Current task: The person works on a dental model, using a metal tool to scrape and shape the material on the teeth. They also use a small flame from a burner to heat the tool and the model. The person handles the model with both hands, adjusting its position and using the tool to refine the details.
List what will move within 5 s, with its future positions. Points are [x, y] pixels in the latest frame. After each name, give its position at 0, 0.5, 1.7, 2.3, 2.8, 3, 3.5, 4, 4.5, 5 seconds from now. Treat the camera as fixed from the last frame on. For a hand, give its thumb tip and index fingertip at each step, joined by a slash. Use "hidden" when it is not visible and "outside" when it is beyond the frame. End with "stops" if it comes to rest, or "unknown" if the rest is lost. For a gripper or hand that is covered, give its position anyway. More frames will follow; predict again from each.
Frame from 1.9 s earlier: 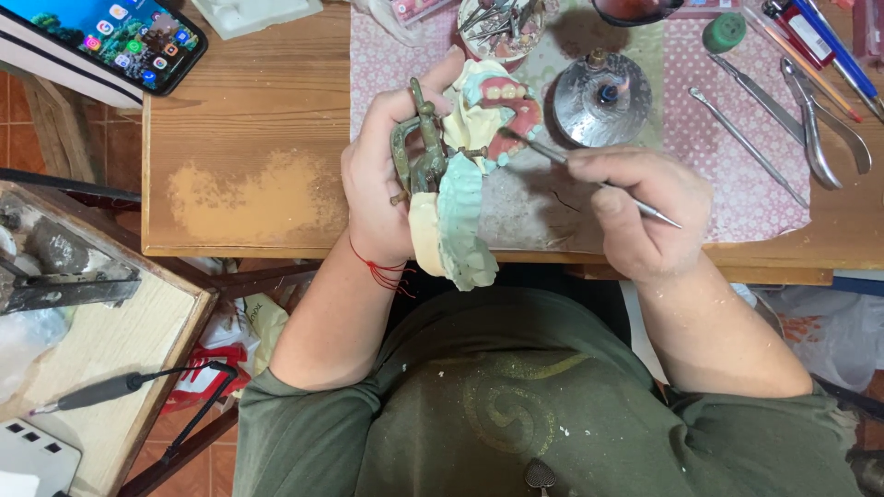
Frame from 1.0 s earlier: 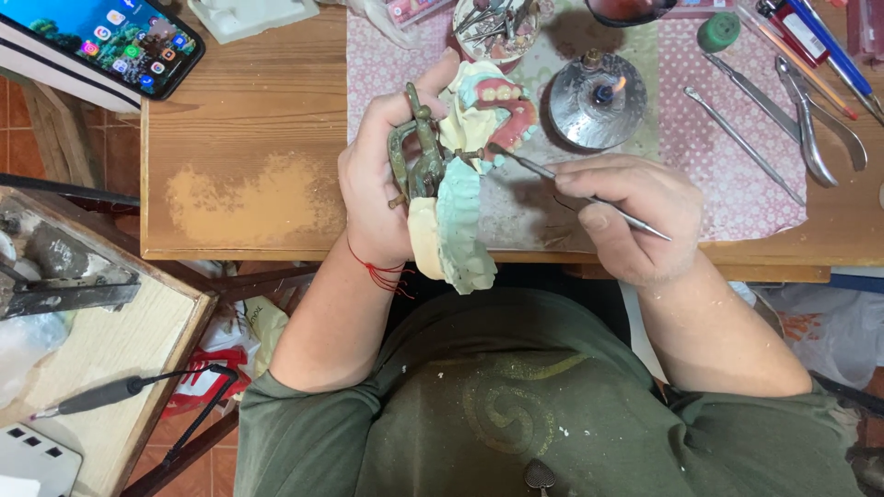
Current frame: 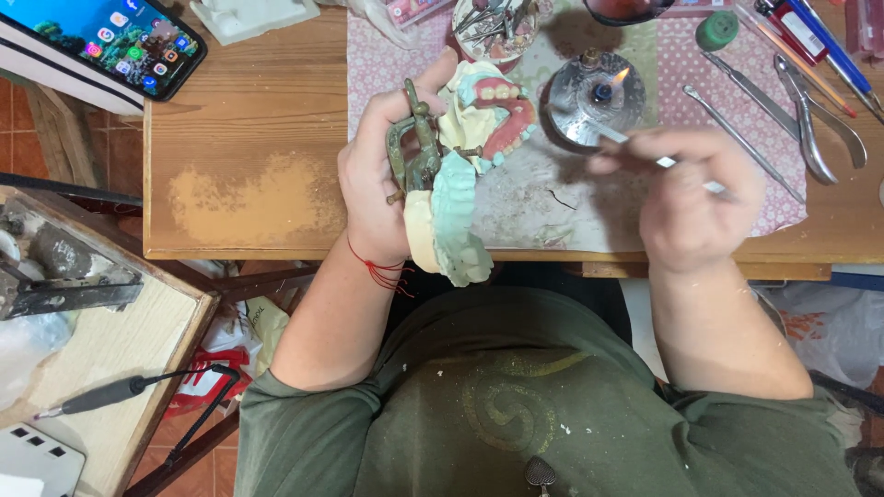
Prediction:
dental model on metal articulator: [447, 171] [454, 176] [469, 188] [471, 187] [479, 196] [483, 196] [479, 196] [473, 194] [468, 198] [469, 202]
pointed metal wax spatula: [649, 153] [698, 118] [706, 119] [705, 118] [647, 181] [636, 190] [638, 192] [640, 188] [628, 193] [614, 208]
left hand: [472, 153]/[439, 114] [467, 157]/[445, 109] [484, 182]/[456, 128] [486, 179]/[462, 130] [492, 185]/[471, 126] [495, 189]/[476, 126] [491, 184]/[474, 128] [487, 183]/[469, 127] [496, 191]/[469, 130] [493, 192]/[471, 130]
right hand: [680, 163]/[643, 147] [732, 101]/[697, 111] [732, 103]/[702, 109] [732, 102]/[700, 108] [670, 172]/[637, 170] [656, 182]/[624, 178] [653, 187]/[626, 181] [659, 192]/[630, 182] [649, 194]/[617, 182] [631, 208]/[597, 195]

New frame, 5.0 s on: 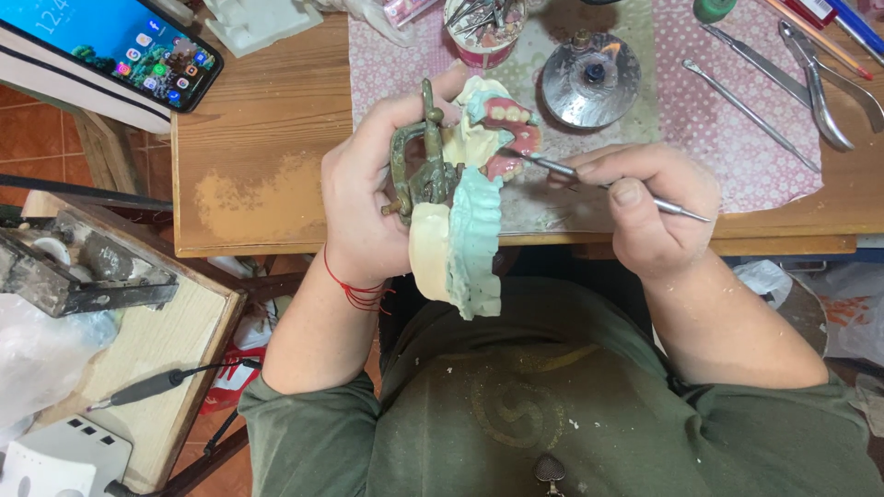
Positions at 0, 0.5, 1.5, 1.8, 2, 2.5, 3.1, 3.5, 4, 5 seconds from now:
dental model on metal articulator: [456, 184] [460, 194] [463, 201] [461, 200] [457, 199] [452, 200] [447, 195] [441, 184] [425, 166] [406, 127]
pointed metal wax spatula: [605, 185] [593, 190] [601, 191] [598, 199] [602, 198] [607, 207] [620, 201] [672, 172] [718, 27] [680, 106]
left hand: [478, 172]/[452, 115] [470, 186]/[456, 128] [472, 197]/[457, 138] [470, 195]/[452, 139] [471, 192]/[450, 136] [461, 188]/[446, 135] [467, 181]/[440, 128] [464, 172]/[435, 121] [450, 183]/[418, 114] [416, 111]/[420, 101]
right hand: [620, 183]/[590, 174] [607, 189]/[578, 180] [609, 186]/[578, 182] [609, 202]/[577, 194] [614, 200]/[581, 192] [614, 211]/[584, 198] [628, 207]/[601, 189] [690, 174]/[655, 158] [712, 15]/[698, 12] [689, 115]/[683, 101]

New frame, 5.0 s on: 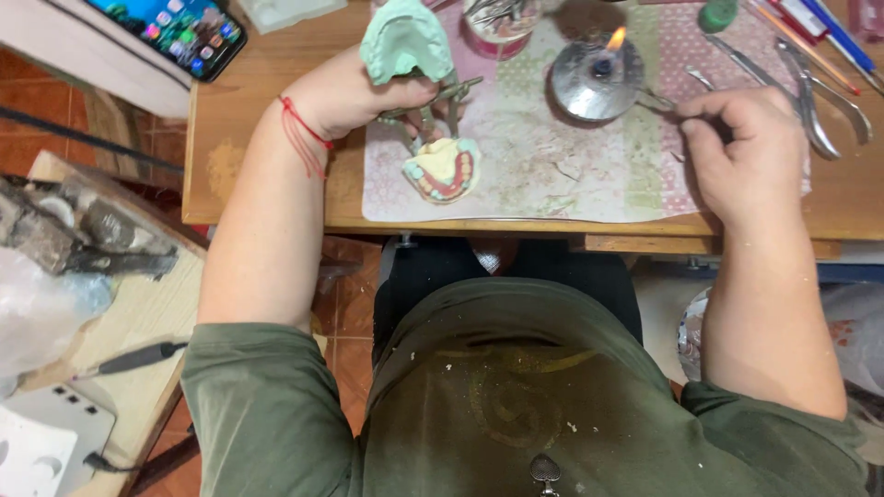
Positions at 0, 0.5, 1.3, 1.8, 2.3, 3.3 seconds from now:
dental model on metal articulator: [425, 110] [437, 93] [440, 93] [443, 98] [438, 109] [431, 123]
slim metal carver with curved tip: [704, 83] [704, 83] [704, 83] [769, 109] [537, 137] [427, 115]
left hand: [436, 97]/[439, 89] [420, 92]/[412, 53] [438, 105]/[425, 25] [390, 138]/[348, 76] [470, 198]/[404, 128] [460, 188]/[397, 133]
right hand: [692, 122]/[687, 109] [798, 91]/[804, 86] [832, 93]/[831, 74] [793, 156]/[788, 116] [550, 152]/[554, 140] [443, 143]/[454, 126]

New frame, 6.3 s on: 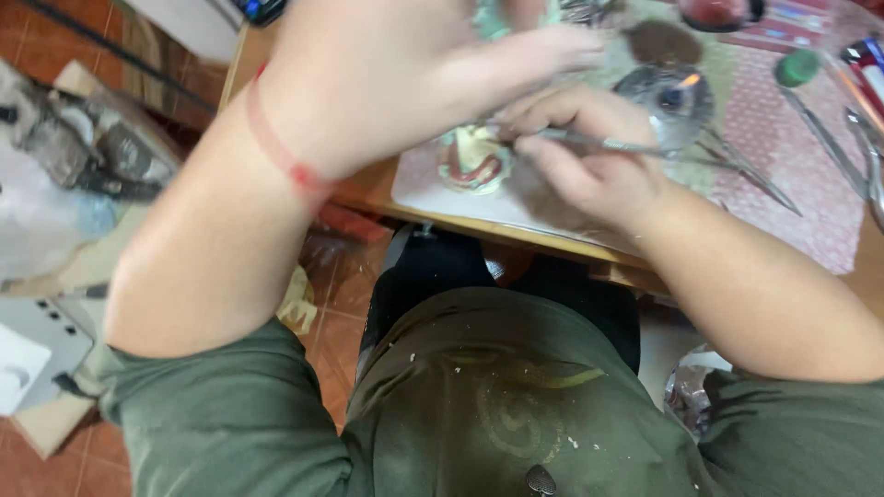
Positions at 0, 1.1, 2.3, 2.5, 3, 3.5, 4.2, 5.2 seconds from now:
dental model on metal articulator: [486, 124] [485, 107] [488, 104] [481, 103] [487, 91] [487, 91] [486, 100] [468, 124]
slim metal carver with curved tip: [622, 148] [491, 88] [561, 162] [590, 128] [599, 111] [593, 103] [570, 96] [485, 98]
right hand: [519, 141]/[518, 131] [476, 147]/[474, 129] [482, 173]/[486, 173] [506, 152]/[509, 145] [510, 138]/[516, 131] [509, 135]/[518, 128] [494, 141]/[504, 128] [486, 142]/[473, 122]

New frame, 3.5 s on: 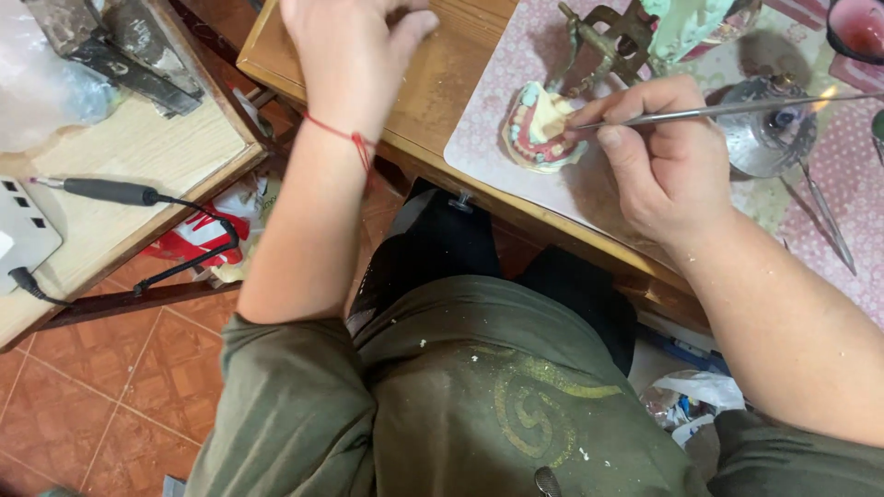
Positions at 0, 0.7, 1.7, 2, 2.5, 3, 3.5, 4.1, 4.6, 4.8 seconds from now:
dental model on metal articulator: [594, 69] [587, 76] [555, 99] [542, 102] [594, 52] [589, 54] [588, 60] [572, 77] [565, 70] [563, 67]
slim metal carver with curved tip: [721, 109] [700, 94] [590, 74] [566, 70] [537, 62] [536, 64] [570, 64] [597, 67] [571, 52] [561, 57]
left hand: [442, 19]/[429, 9] [577, 176]/[538, 126] [549, 163]/[523, 120] [560, 163]/[518, 107] [552, 161]/[505, 125] [561, 159]/[502, 121] [559, 166]/[506, 120] [547, 171]/[506, 122] [548, 164]/[511, 97] [552, 167]/[507, 121]
right hand: [608, 122]/[619, 117] [594, 126]/[605, 113] [574, 124]/[567, 98] [565, 116]/[557, 94] [555, 120]/[552, 112] [557, 118]/[552, 115] [566, 123]/[554, 113] [571, 111]/[574, 89] [560, 114]/[553, 93] [562, 114]/[545, 94]

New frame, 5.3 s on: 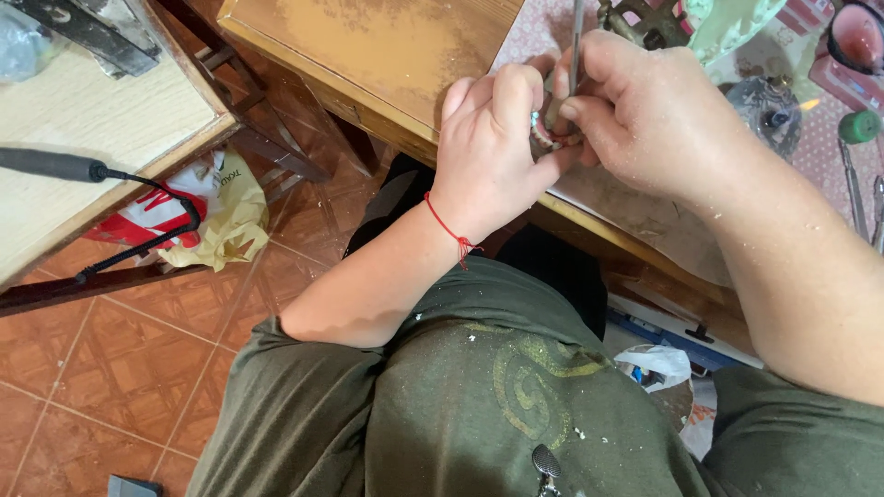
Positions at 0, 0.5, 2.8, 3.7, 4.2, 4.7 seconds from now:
dental model on metal articulator: [615, 34] [606, 62] [641, 64] [614, 63] [610, 73] [607, 73]
slim metal carver with curved tip: [576, 44] [662, 86] [752, 154] outside [846, 217] [846, 217]
left hand: [586, 159]/[533, 99] [563, 157]/[546, 69] outside [542, 177]/[571, 33] [551, 179]/[571, 65] [550, 173]/[568, 65]
right hand: [589, 107]/[565, 100] [597, 121]/[599, 124] [666, 134]/[657, 128] outside [637, 184]/[631, 175] [581, 149]/[575, 141]

